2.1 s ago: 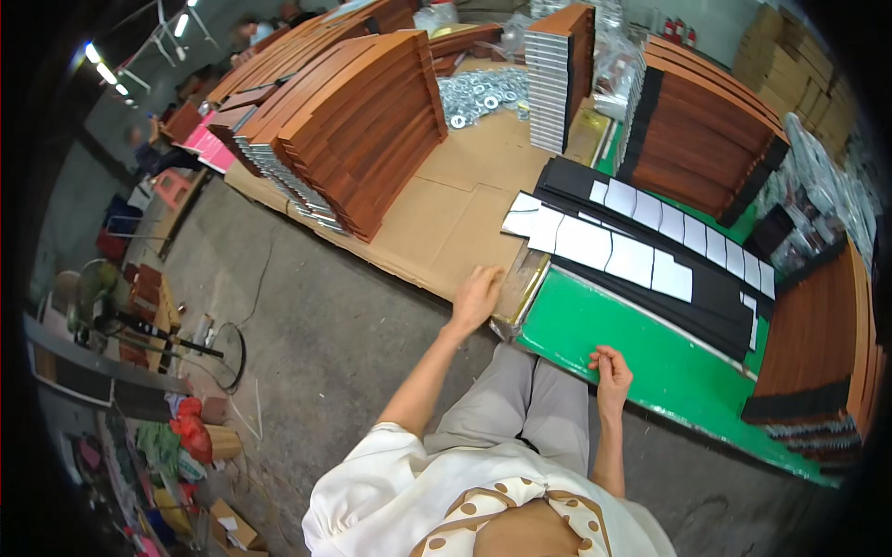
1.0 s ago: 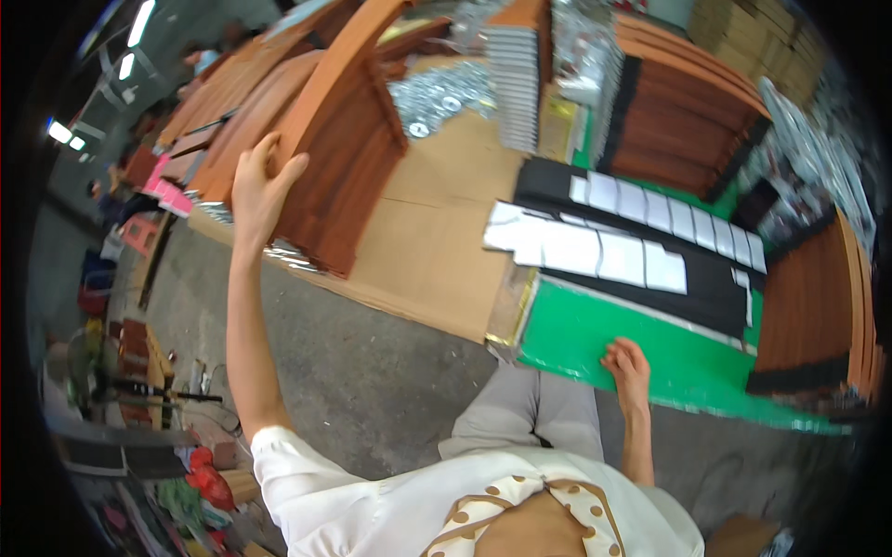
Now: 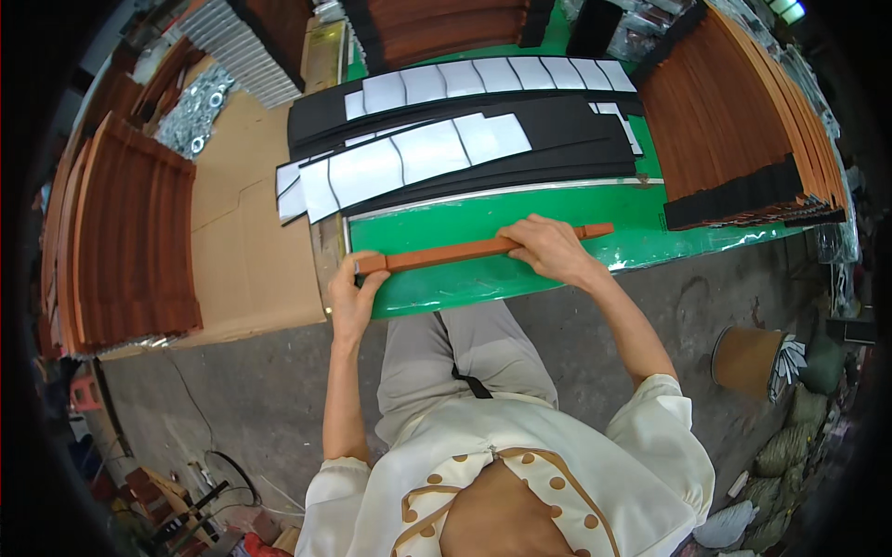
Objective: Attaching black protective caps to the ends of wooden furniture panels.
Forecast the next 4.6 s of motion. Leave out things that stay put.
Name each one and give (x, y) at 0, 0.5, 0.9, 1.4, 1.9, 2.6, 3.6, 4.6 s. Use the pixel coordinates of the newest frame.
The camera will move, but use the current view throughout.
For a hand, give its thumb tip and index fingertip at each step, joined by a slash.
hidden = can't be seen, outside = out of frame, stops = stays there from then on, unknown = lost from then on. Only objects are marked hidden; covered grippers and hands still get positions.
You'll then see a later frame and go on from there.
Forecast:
small black protective pad: hidden hidden hidden (492, 119) (494, 118) (450, 200) (546, 256) (578, 226)
left hand: (385, 272)/(373, 254) (361, 222)/(353, 194) (353, 215)/(356, 192) (379, 205)/(397, 193) (384, 203)/(400, 188) (440, 215)/(432, 201) (470, 302)/(464, 256) (555, 240)/(553, 226)
right hand: (515, 256)/(504, 234) (505, 125)/(500, 112) (506, 134)/(499, 125) (507, 121)/(501, 115) (503, 120)/(503, 116) (463, 205)/(460, 197) (550, 273)/(548, 251) (586, 234)/(583, 219)

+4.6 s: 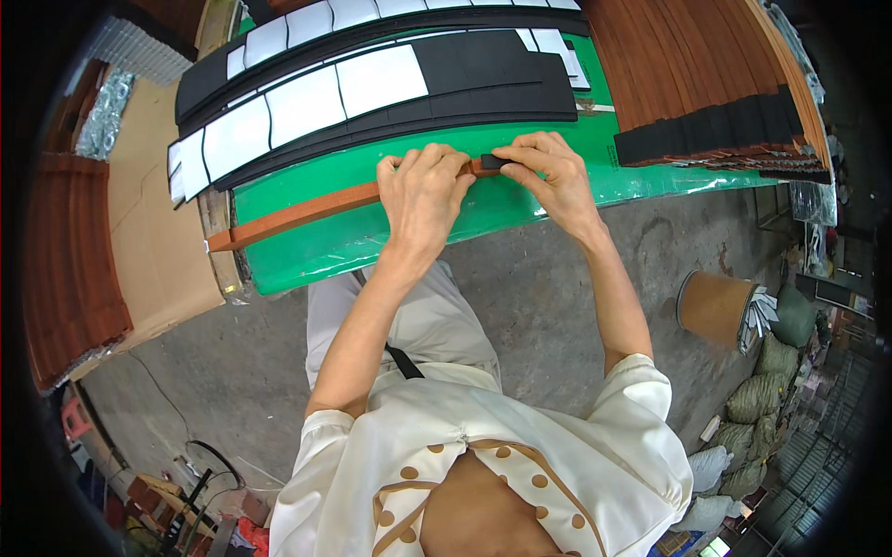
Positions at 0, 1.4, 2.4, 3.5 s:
reddish-brown wooden panel: (360, 196) (364, 195) (358, 201) (329, 206)
left hand: (467, 180)/(462, 163) (473, 175)/(469, 158) (474, 187)/(482, 164) (253, 102)/(248, 79)
right hand: (507, 170)/(502, 151) (518, 172)/(511, 152) (489, 188)/(492, 148) (263, 52)/(260, 43)

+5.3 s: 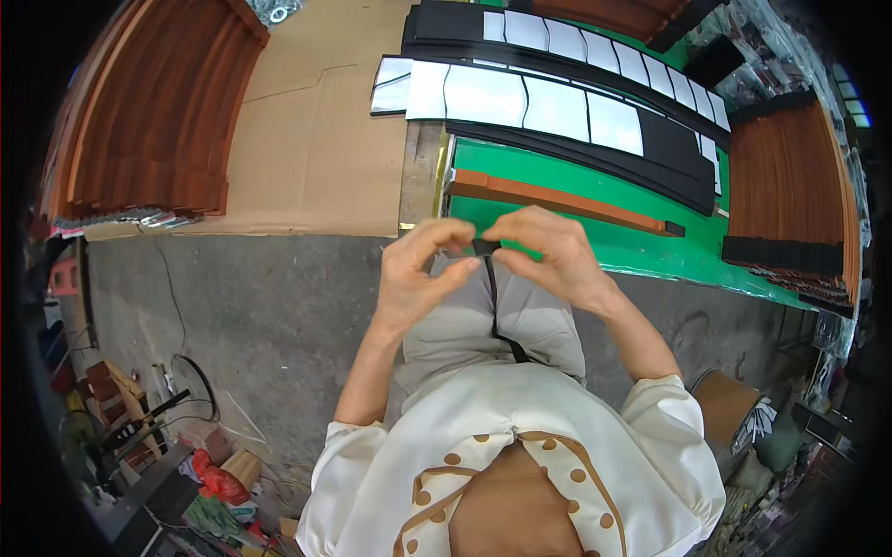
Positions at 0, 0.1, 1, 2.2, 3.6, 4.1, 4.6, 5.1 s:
reddish-brown wooden panel: (574, 205) (574, 205) (579, 204) (577, 204) (543, 221) (414, 176) (448, 191) (597, 204)
small black protective pad: (675, 228) (675, 228) (675, 228) (675, 228) hidden hidden (581, 127) hidden
small black protective pad: (485, 246) (491, 219) (473, 179) (469, 185) hidden hidden (325, 294) hidden
left hand: (470, 263)/(463, 231) (463, 252)/(455, 208) (461, 189)/(456, 166) (456, 197)/(461, 179) (442, 281)/(394, 199) (362, 318)/(291, 274) (321, 296)/(315, 255) (518, 228)/(519, 165)
right hand: (503, 253)/(493, 231) (503, 232)/(493, 209) unknown

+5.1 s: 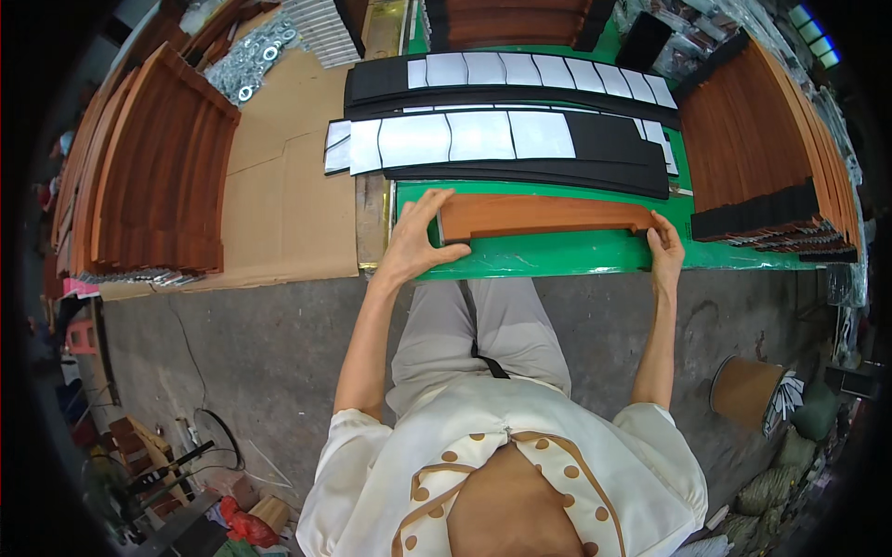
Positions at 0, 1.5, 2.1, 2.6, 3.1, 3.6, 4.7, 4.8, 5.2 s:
reddish-brown wooden panel: (117, 142) (130, 133) (410, 108) (524, 241) (485, 285) (546, 263) (529, 240) (513, 229) (498, 180)
left hand: (462, 252)/(452, 195) (124, 168)/(111, 174) (366, 217)/(357, 180) (473, 315)/(469, 276) (435, 341)/(422, 298) (438, 272)/(422, 244) (507, 275)/(507, 245) (505, 260)/(508, 234) (485, 227)/(470, 200)
right hand: (649, 230)/(654, 214) (623, 214)/(616, 206) (578, 206)/(564, 191) (533, 253)/(529, 245) (541, 271)/(536, 255) (574, 273)/(578, 250) (548, 250)/(537, 244) (555, 226)/(544, 213) (562, 212)/(556, 183)

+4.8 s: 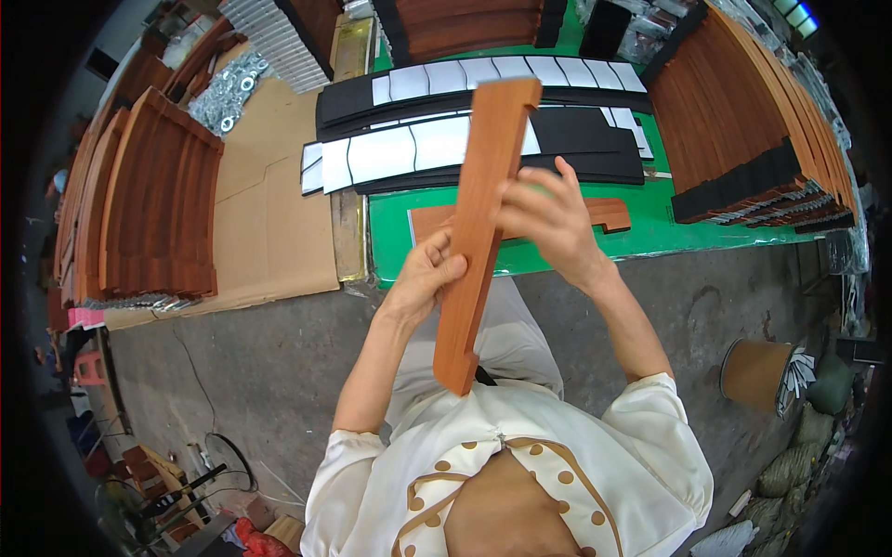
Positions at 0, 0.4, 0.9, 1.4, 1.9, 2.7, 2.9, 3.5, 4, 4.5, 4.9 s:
reddish-brown wooden panel: (479, 230) (464, 183) (521, 206) (521, 212) (528, 208) stops
small black protective pad: hidden hidden hidden hidden hidden hidden hidden hidden hidden (549, 156) (567, 128)
left hand: (472, 261)/(478, 235) (455, 230)/(440, 206) (417, 239)/(410, 219) (413, 248)/(407, 228) (487, 172)/(504, 155) (476, 183)/(504, 170) (489, 182)/(516, 172) (515, 172)/(531, 165) (473, 180)/(512, 168) stops
right hand: (518, 221)/(503, 209) (527, 208)/(518, 180) (557, 203)/(546, 188) (553, 209)/(540, 193) (563, 160)/(542, 147) (561, 164)/(544, 149) (557, 156)/(543, 152) (576, 153)/(562, 141) (554, 163)/(548, 134) (552, 157)/(541, 139) (565, 130)/(564, 125)

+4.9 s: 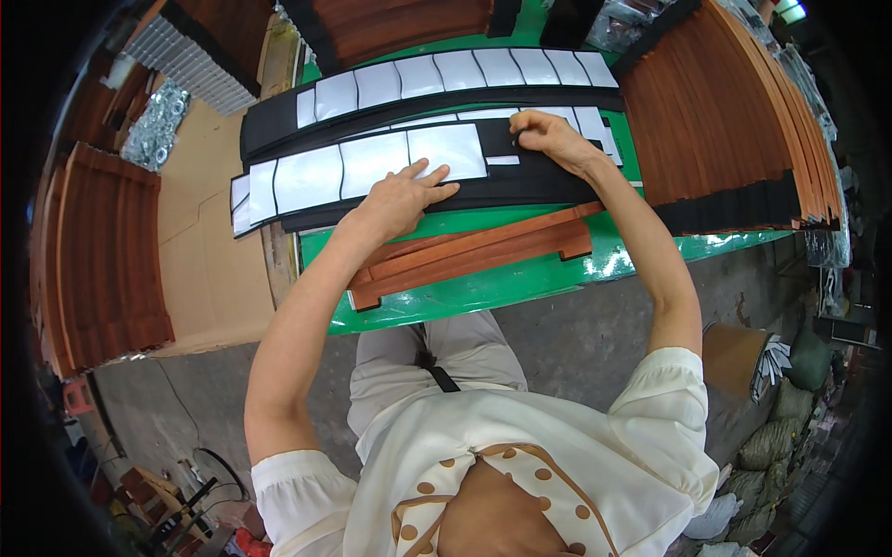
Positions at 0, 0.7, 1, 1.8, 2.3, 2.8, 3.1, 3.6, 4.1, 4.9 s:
reddish-brown wooden panel: (477, 240) (477, 240) (477, 240) (499, 237) (498, 236) (497, 238) (467, 256) (472, 238) (424, 261) (430, 260)
small black protective pad: (516, 138) (462, 252) (413, 306) (366, 279) (365, 278) (363, 281) (471, 202) (606, 177) (583, 219) (559, 233)
left hand: (412, 212)/(453, 189) (453, 260)/(446, 249) (393, 303)/(392, 301) (359, 294)/(343, 268) (364, 292)/(351, 271) (363, 293)/(349, 273) (358, 293)/(347, 274) (448, 274)/(458, 235) (518, 262)/(523, 228) (549, 245)/(543, 228)
right hand: (513, 141)/(512, 134) (472, 259)/(463, 240) (432, 316)/(419, 300) (386, 285)/(367, 267) (387, 283)/(365, 268) (383, 286)/(364, 269) (477, 220)/(470, 196) (607, 192)/(606, 176) (586, 230)/(585, 213) (571, 238)/(568, 226)

